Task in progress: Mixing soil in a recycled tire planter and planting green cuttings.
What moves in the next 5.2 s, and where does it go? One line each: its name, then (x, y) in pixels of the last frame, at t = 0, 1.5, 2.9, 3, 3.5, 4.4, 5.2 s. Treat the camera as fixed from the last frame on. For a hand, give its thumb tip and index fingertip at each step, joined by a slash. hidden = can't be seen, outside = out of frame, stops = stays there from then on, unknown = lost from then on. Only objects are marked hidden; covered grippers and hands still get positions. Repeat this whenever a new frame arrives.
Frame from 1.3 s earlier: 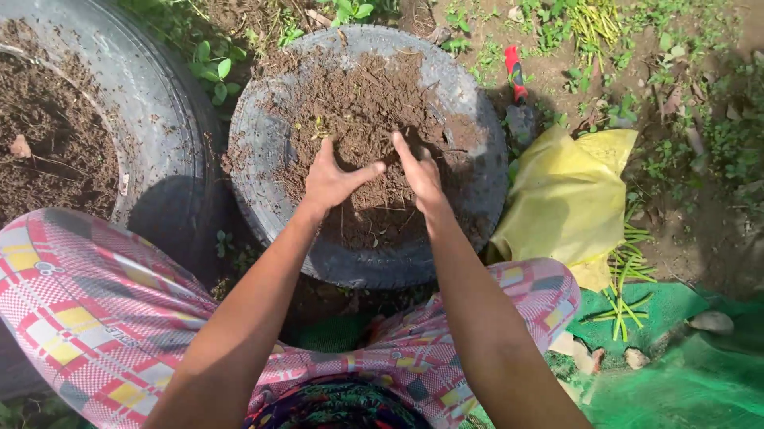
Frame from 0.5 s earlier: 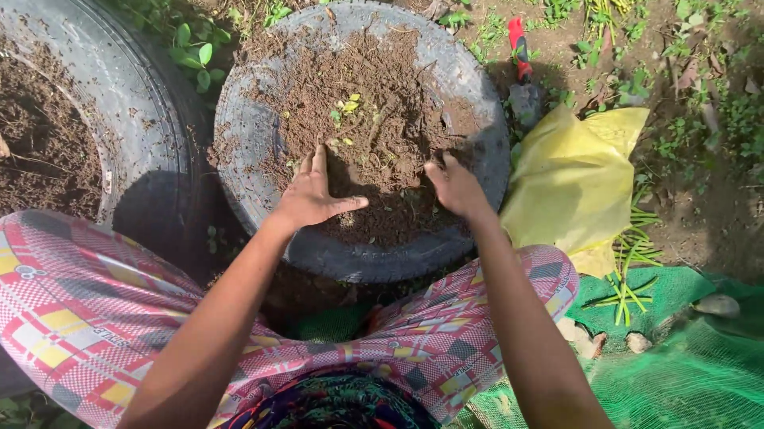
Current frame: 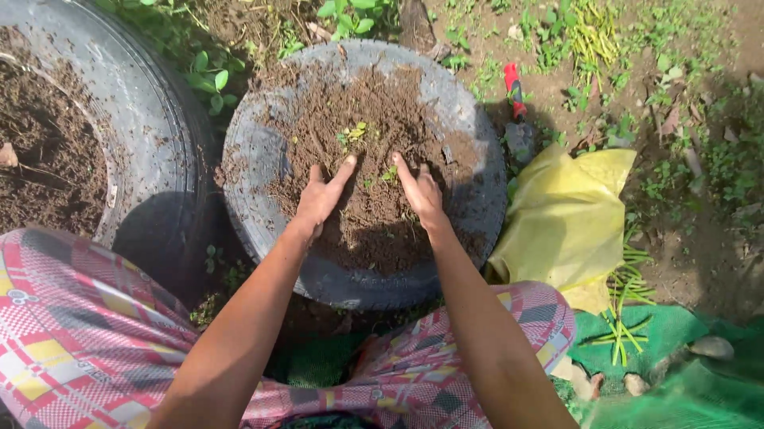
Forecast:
small clump of yellow-green weeds: (353, 133) (353, 133) (353, 133) (353, 133) (302, 119) (344, 32) outside
left hand: (353, 161)/(315, 165) (333, 149)/(340, 149) (405, 233)/(418, 216) (419, 239)/(423, 226) (297, 122)/(278, 119) (340, 91)/(339, 75) outside
right hand: (398, 147)/(428, 156) (424, 192)/(433, 149) (443, 122)/(447, 111) (450, 123)/(451, 112) (397, 164)/(399, 140) (433, 100)/(433, 89) outside

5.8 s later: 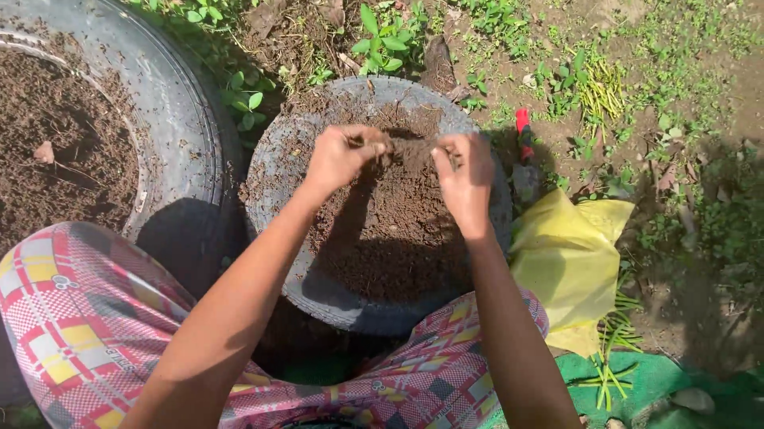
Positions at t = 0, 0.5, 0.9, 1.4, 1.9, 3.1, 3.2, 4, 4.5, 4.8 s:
left hand: (383, 150)/(385, 144) (376, 150)/(372, 150) (409, 163)/(409, 157) (380, 165)/(381, 163) (345, 162)/(352, 156) (386, 110)/(378, 107) (394, 155)/(382, 141) outside (95, 220)/(40, 186) (124, 213)/(119, 186)
right hand: (433, 155)/(439, 148) (458, 143)/(462, 137) (431, 157)/(423, 148) (458, 158)/(453, 149) (450, 164)/(447, 160) (467, 151)/(459, 144) (428, 156)/(444, 148) (34, 91)/(57, 49) outside/(7, 45) (120, 171)/(119, 160)

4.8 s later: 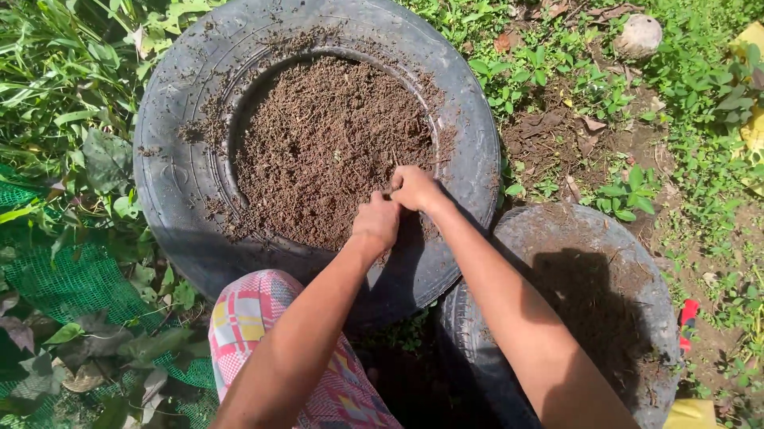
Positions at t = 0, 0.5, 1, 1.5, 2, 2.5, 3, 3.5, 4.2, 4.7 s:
left hand: (388, 224)/(391, 204) (348, 150)/(350, 144) (444, 198)/(449, 180) (530, 318)/(540, 311) (544, 287)/(544, 257) (533, 295)/(541, 294) (549, 283)/(553, 252) (564, 280)/(524, 254) (546, 366)/(528, 292) (531, 292)/(544, 255)
right hand: (396, 194)/(396, 187) (418, 172)/(403, 160) (535, 259)/(552, 238) (577, 266)/(586, 265) (640, 280)/(648, 276) (660, 311)/(660, 303) (643, 211)/(643, 194) (577, 280)/(584, 278) (572, 379)/(615, 354) (557, 332)/(608, 324)

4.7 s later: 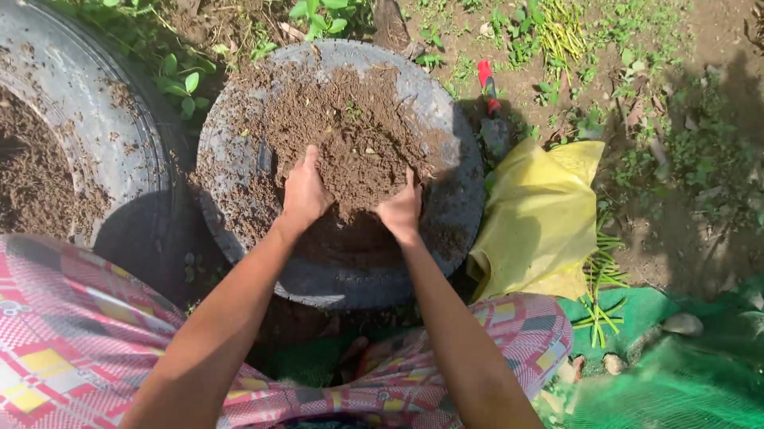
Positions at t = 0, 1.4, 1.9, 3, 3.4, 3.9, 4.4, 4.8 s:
left hand: (321, 188)/(310, 143) (324, 156)/(283, 163) (378, 154)/(353, 140) (334, 148)/(316, 163) (370, 169)/(341, 162) (348, 196)/(315, 145) (296, 180)/(292, 143) (324, 184)/(316, 192)
right hand: (384, 200)/(416, 165) (407, 168)/(406, 162) (408, 166)/(394, 134) (398, 160)/(393, 150) (385, 183)/(383, 164) (435, 174)/(420, 163) (402, 168)/(406, 145) (390, 142)/(385, 145)

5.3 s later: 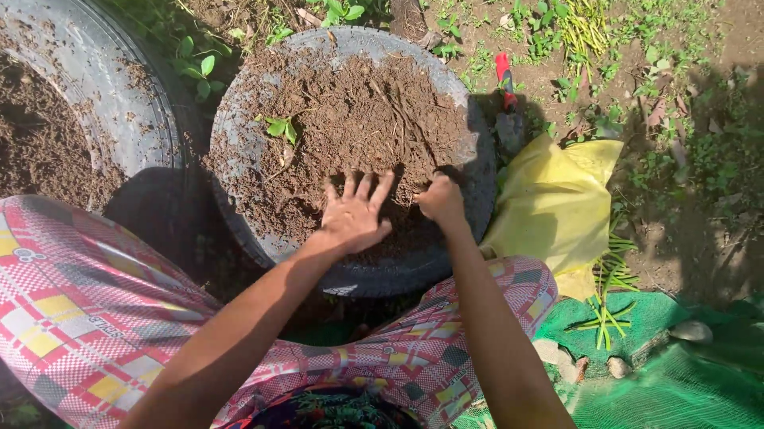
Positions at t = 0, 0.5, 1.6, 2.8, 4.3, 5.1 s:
bunch of dry roots and twigs: hidden (352, 88) (314, 92) (301, 132) (330, 180) (283, 150)
thin brown stick: (400, 116) (447, 102) (445, 58) (466, 105) hidden (416, 65)
left hand: (388, 221)/(387, 172) (339, 104)/(330, 89) (311, 103)/(298, 96) (318, 148)/(297, 142) (361, 183)/(354, 164) (267, 130)/(270, 142)
right hand: (426, 193)/(434, 191) (435, 122)/(439, 116) (443, 94)/(434, 63) (438, 130)/(450, 143) (375, 149)/(414, 130) (411, 91)/(414, 96)

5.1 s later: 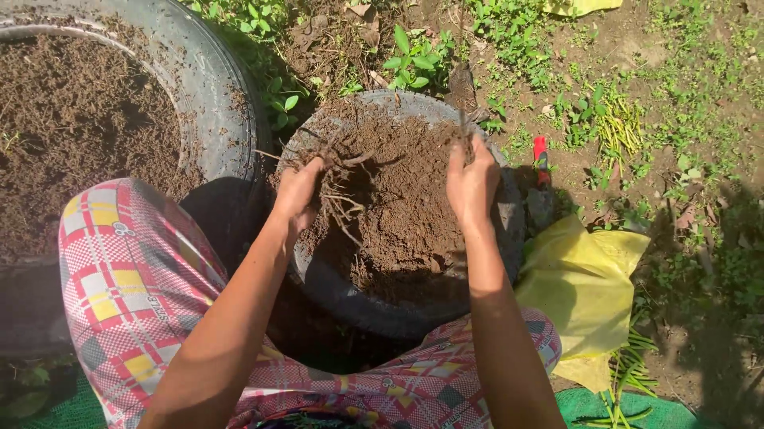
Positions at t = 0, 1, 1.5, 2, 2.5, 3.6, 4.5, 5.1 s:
bunch of dry roots and twigs: (331, 179) outside (335, 40) stops
left hand: (323, 160)/(322, 171) outside (385, 230)/(383, 161) (371, 180)/(380, 170) (358, 197)/(361, 189) (365, 187)/(369, 181) (358, 179)/(350, 157) (358, 203)/(357, 185)
right hand: (456, 146)/(457, 150) outside (438, 191)/(444, 165) (430, 194)/(416, 169) (415, 160)/(396, 134) (444, 194)/(437, 187) (429, 144)/(417, 142) (371, 213)/(379, 182)

